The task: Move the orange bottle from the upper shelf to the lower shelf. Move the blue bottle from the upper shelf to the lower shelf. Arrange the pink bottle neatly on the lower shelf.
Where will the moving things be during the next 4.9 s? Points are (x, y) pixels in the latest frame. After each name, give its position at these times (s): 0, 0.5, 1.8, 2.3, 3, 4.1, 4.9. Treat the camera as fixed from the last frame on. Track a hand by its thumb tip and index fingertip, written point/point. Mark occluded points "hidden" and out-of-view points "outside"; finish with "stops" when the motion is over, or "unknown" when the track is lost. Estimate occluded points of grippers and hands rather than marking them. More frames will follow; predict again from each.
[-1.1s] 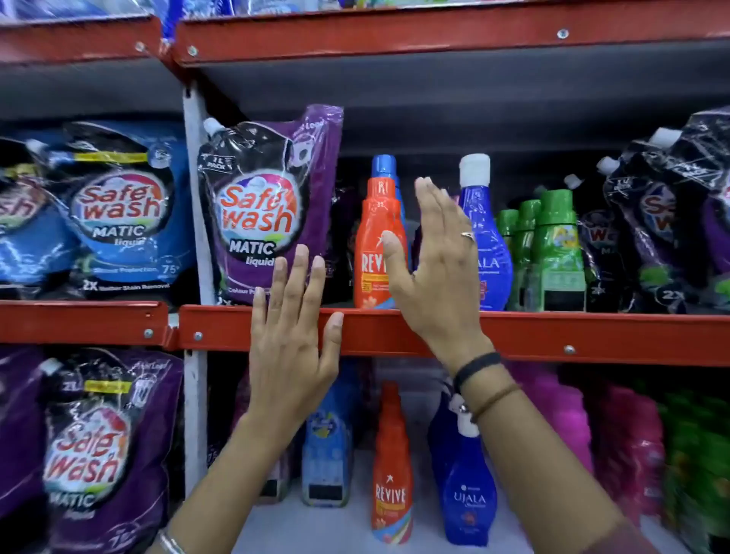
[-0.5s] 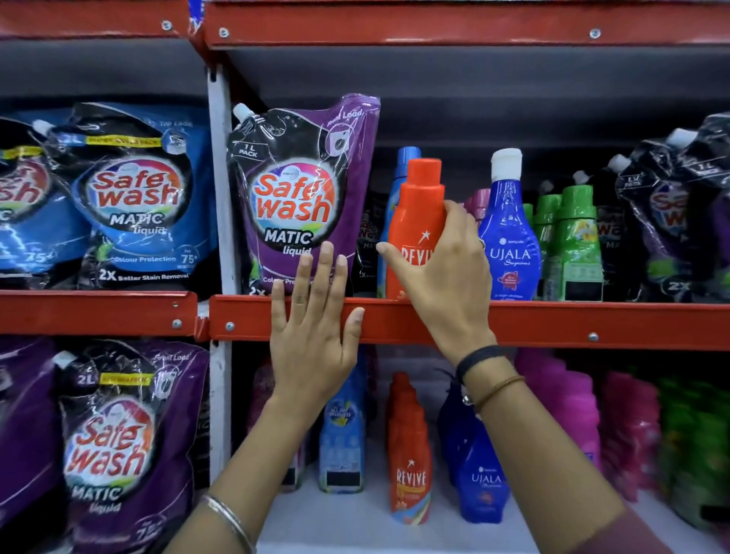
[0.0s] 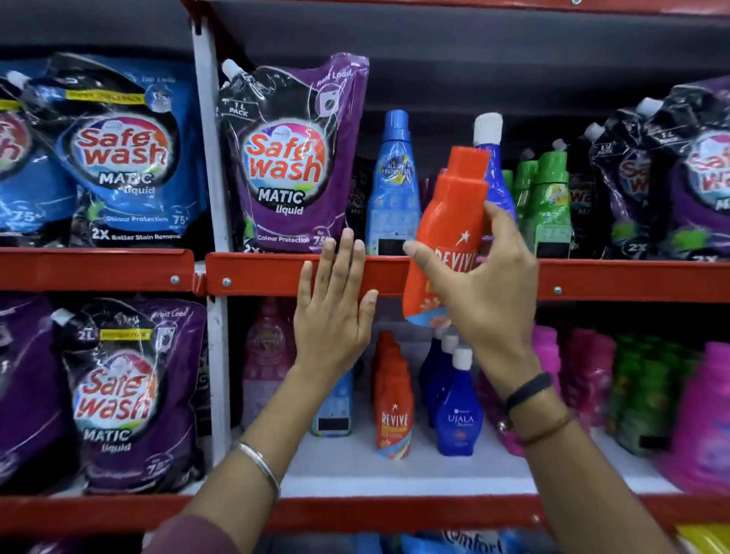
orange Revive bottle: (449, 238) (418, 396) (401, 432) stops
blue Ujala bottle with white cap: (493, 188) (493, 188) (493, 188) (494, 190) (540, 331) (468, 424) (468, 424)
pink Vanish bottle: (704, 423) (704, 423) (704, 423) (704, 423) (704, 423) (704, 423) (717, 414)
left hand: (367, 285)/(352, 239) (372, 288)/(354, 243) (406, 282)/(380, 238) (407, 280)/(383, 236) (406, 281)/(380, 239) (406, 288)/(383, 246) (408, 289)/(378, 248)
right hand: (408, 238)/(479, 200) (390, 400)/(430, 366) (472, 233)/(522, 210) (453, 222)/(520, 189) (493, 357)/(561, 327) (468, 433)/(510, 420) (680, 433)/outside

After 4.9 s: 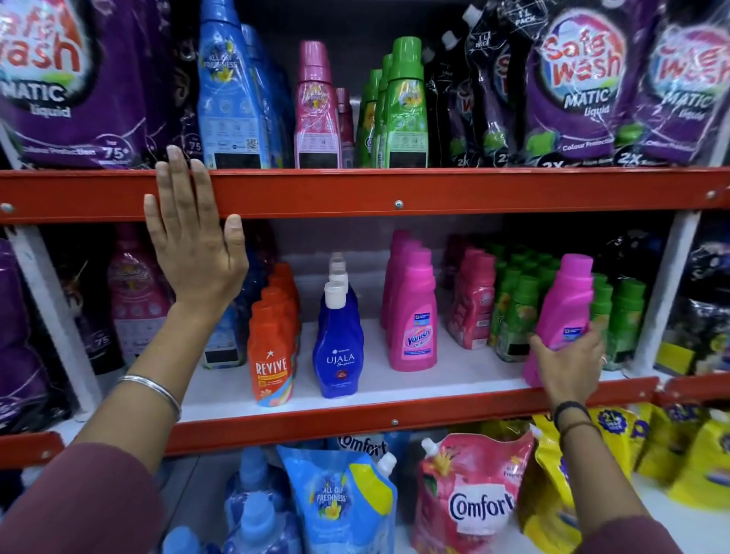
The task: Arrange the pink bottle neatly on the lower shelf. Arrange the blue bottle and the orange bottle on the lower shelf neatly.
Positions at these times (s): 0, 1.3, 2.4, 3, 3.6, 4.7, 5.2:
pink Vanish bottle: (562, 320) (419, 327) stops
left hand: (228, 207)/(182, 160) (250, 230)/(220, 183) (401, 334)/(401, 326) (316, 355)/(318, 330) (306, 348)/(325, 330) (216, 359)/(245, 338) (213, 356)/(245, 337)
right hand: (532, 338)/(597, 325) (393, 342)/(450, 331) (478, 334)/(439, 342) (400, 351)/(374, 341) (397, 338)/(358, 339) (293, 352)/(288, 346) (305, 353)/(283, 352)

